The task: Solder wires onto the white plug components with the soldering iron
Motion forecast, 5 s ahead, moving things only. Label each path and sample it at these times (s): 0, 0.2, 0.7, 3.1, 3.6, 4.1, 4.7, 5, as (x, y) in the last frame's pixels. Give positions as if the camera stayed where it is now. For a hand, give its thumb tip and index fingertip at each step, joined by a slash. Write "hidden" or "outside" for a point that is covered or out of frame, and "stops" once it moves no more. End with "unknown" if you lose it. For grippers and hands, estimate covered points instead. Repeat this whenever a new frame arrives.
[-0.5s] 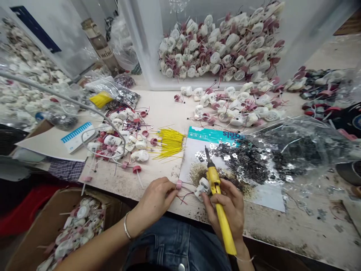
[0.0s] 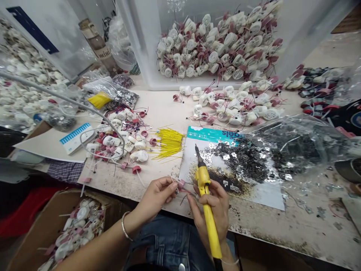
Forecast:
yellow soldering iron: (207, 203) (213, 207) (217, 201) hidden hidden (247, 229) (229, 205) (220, 203)
white plug with pink cap and wires: (197, 189) (201, 187) (202, 187) (201, 187) (201, 186) (201, 187) (208, 190) (199, 190)
left hand: (181, 183)/(180, 190) (181, 190)/(180, 198) (177, 188)/(177, 188) (190, 194)/(193, 198) (193, 193)/(193, 199) (194, 191)/(193, 190) (197, 176)/(198, 177) (200, 174)/(202, 176)
right hand: (193, 198)/(199, 206) (202, 200)/(205, 210) (207, 195)/(209, 200) unknown

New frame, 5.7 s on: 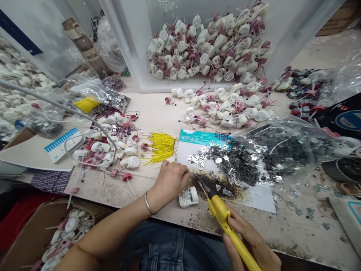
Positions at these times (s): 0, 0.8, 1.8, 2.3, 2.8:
yellow soldering iron: (227, 224) (226, 219) (215, 189) (228, 216) (226, 230)
left hand: (189, 173)/(186, 177) (190, 172)/(187, 180) (166, 165)/(166, 167) (168, 161)/(169, 162) (195, 180)/(192, 184)
right hand: (227, 230)/(227, 215) (222, 225)/(225, 212) (209, 187)/(205, 183) (221, 219)/(229, 211) (233, 245)/(231, 233)

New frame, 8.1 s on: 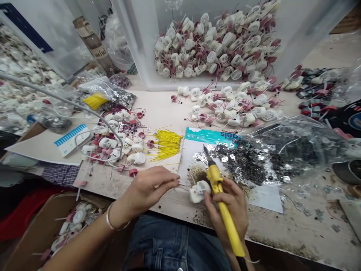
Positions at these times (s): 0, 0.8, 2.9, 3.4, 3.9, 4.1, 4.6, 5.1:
yellow soldering iron: (221, 202) (218, 206) hidden hidden hidden (218, 211) (220, 209) (224, 200)
white plug with pink cap and wires: (199, 191) (198, 185) (196, 190) (197, 190) (197, 190) (196, 190) (172, 202) hidden
left hand: (176, 182)/(181, 181) (194, 193)/(198, 197) (188, 195)/(190, 200) (187, 195)/(190, 202) (187, 195)/(190, 202) (188, 196)/(191, 201) (165, 215)/(171, 191) (170, 193)/(173, 182)
right hand: (207, 193)/(211, 200) (204, 197)/(206, 206) unknown

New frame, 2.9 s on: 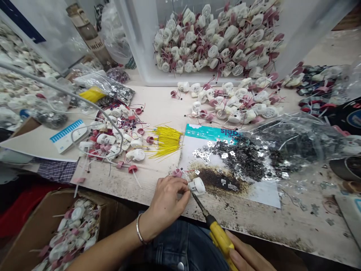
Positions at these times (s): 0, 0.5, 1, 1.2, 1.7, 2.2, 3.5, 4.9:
yellow soldering iron: hidden hidden hidden (218, 207) (220, 205) (225, 196) (220, 198) hidden
white plug with pink cap and wires: (196, 186) (197, 186) (197, 187) (196, 187) (172, 198) hidden hidden hidden
left hand: (188, 192)/(190, 196) (188, 192)/(190, 198) (187, 191)/(191, 198) (188, 192)/(191, 197) (166, 211)/(171, 187) (171, 189)/(173, 179) (189, 184)/(191, 189) (196, 190)/(196, 195)

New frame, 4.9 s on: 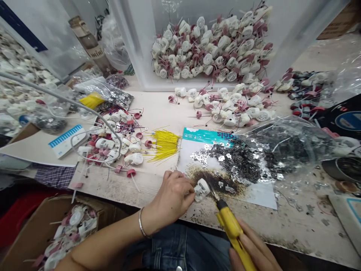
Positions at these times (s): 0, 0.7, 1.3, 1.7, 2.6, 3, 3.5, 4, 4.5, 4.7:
yellow soldering iron: hidden hidden hidden hidden (237, 208) (244, 212) (242, 213) (249, 206) (225, 183) (220, 180)
left hand: (194, 193)/(194, 198) (192, 189)/(190, 199) (192, 188)/(190, 199) (193, 178)/(183, 187) (202, 168)/(200, 172) (200, 167)/(198, 170) (201, 166)/(199, 169) (202, 166)/(200, 169) (190, 176)/(188, 182) (175, 161)/(175, 164)

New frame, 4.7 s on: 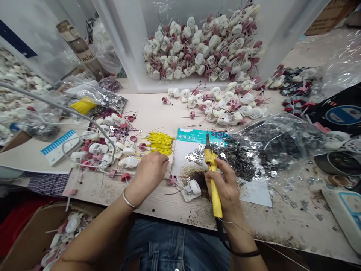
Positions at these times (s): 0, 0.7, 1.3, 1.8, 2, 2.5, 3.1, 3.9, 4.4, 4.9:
yellow soldering iron: (214, 181) (236, 225) (230, 225) (238, 224) (231, 212) (215, 198) (213, 201) hidden hidden hidden
white plug with pink cap and wires: (191, 190) (191, 190) (191, 190) (191, 190) (193, 190) (196, 188) (193, 186) (190, 184) stops
short yellow wire: hidden (198, 174) (201, 174) (198, 173) (208, 195) (179, 179) hidden hidden hidden hidden
left hand: (169, 163)/(170, 166) (196, 175)/(195, 179) (196, 173)/(194, 179) (193, 173)/(193, 177) (204, 192)/(207, 196) (173, 182)/(180, 178) (188, 192)/(192, 195) (182, 189)/(185, 190) (183, 188)/(185, 193) (183, 188)/(184, 196)
right hand: (211, 179)/(203, 173) (239, 241)/(240, 228) (237, 236)/(233, 223) (233, 236)/(247, 227) (218, 207)/(222, 218) (200, 189)/(205, 195) (200, 193)/(204, 201) unknown

